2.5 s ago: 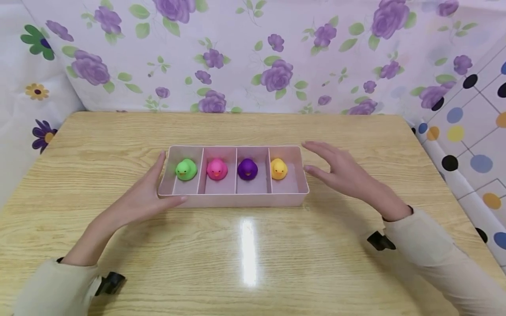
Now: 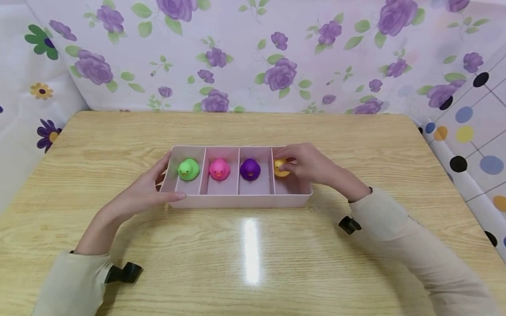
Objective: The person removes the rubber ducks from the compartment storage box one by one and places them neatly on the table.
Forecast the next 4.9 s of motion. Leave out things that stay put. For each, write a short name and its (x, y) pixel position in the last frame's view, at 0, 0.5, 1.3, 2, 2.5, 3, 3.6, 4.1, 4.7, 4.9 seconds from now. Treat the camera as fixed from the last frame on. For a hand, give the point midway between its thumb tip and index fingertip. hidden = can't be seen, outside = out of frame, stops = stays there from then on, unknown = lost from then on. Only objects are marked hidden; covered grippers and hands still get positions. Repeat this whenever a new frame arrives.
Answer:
yellow rubber duck: (281, 168) (282, 167) (286, 165) (299, 154) (313, 148) (319, 149) (323, 155) (319, 159) stops
right hand: (274, 165) (275, 165) (283, 161) (296, 152) (309, 143) (316, 144) (317, 150) (315, 155) stops

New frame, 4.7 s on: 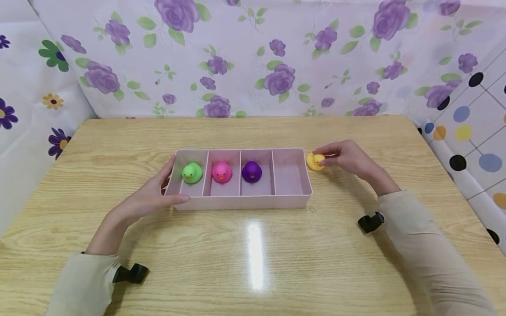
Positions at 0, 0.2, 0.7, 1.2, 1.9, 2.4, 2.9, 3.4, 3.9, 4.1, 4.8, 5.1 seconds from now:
right hand: (313, 158) (314, 157) (316, 147) (307, 147) (292, 152) (274, 159) (266, 159) (254, 164) (247, 169) stops

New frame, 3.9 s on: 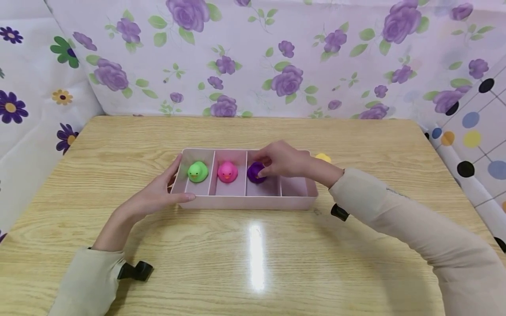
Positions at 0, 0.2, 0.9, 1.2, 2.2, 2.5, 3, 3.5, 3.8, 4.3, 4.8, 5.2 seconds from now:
purple rubber duck: (257, 173) (256, 173) (256, 173) (257, 173) (261, 170) (259, 166) (262, 163) (275, 160) (283, 159) (292, 160) (304, 159) (315, 155)
right hand: (253, 169) (252, 170) (251, 173) (251, 172) (255, 166) (254, 161) (259, 160) (272, 157) (280, 155) (289, 157) (302, 156) (313, 152)

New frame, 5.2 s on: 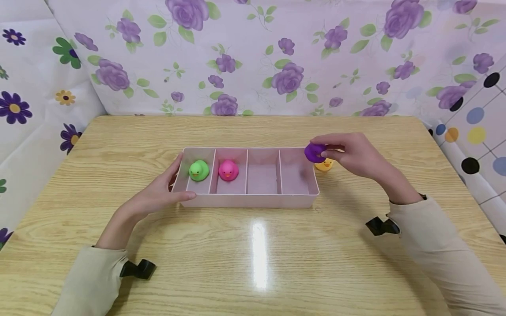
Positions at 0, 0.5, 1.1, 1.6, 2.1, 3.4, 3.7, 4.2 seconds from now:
purple rubber duck: (315, 153) (328, 150) (340, 152) (344, 156) (344, 160) stops
right hand: (313, 150) (324, 147) (337, 148) (341, 151) (341, 156) (339, 147) (332, 145) (312, 150)

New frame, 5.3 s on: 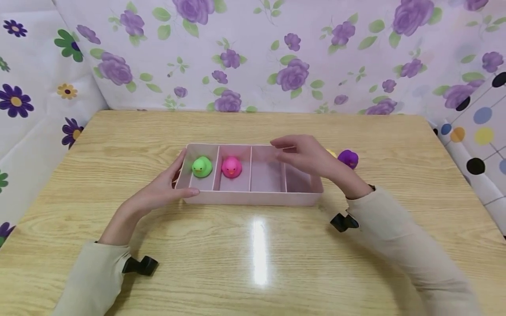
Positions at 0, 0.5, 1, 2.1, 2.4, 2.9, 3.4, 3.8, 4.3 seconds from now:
pink rubber duck: (232, 167) (232, 167) (232, 167) (231, 167) (231, 169) (230, 170) (230, 166) (235, 161) (245, 160)
right hand: (272, 149) (249, 152) (232, 159) (229, 169) (229, 167) (227, 169) (224, 164) (229, 157) (241, 156)

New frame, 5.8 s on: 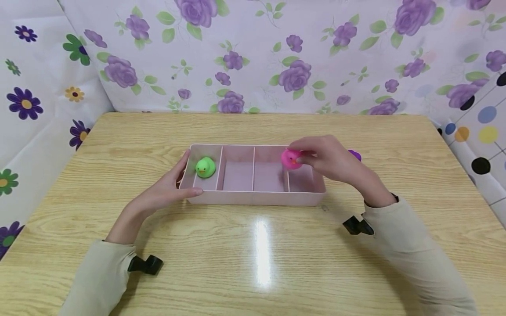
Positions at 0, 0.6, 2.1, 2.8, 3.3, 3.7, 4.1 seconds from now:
pink rubber duck: (292, 158) (311, 155) (358, 148) (373, 151) (373, 159) (372, 163) (372, 163)
right hand: (289, 157) (309, 153) (356, 146) (370, 149) (371, 156) (369, 159) (367, 159)

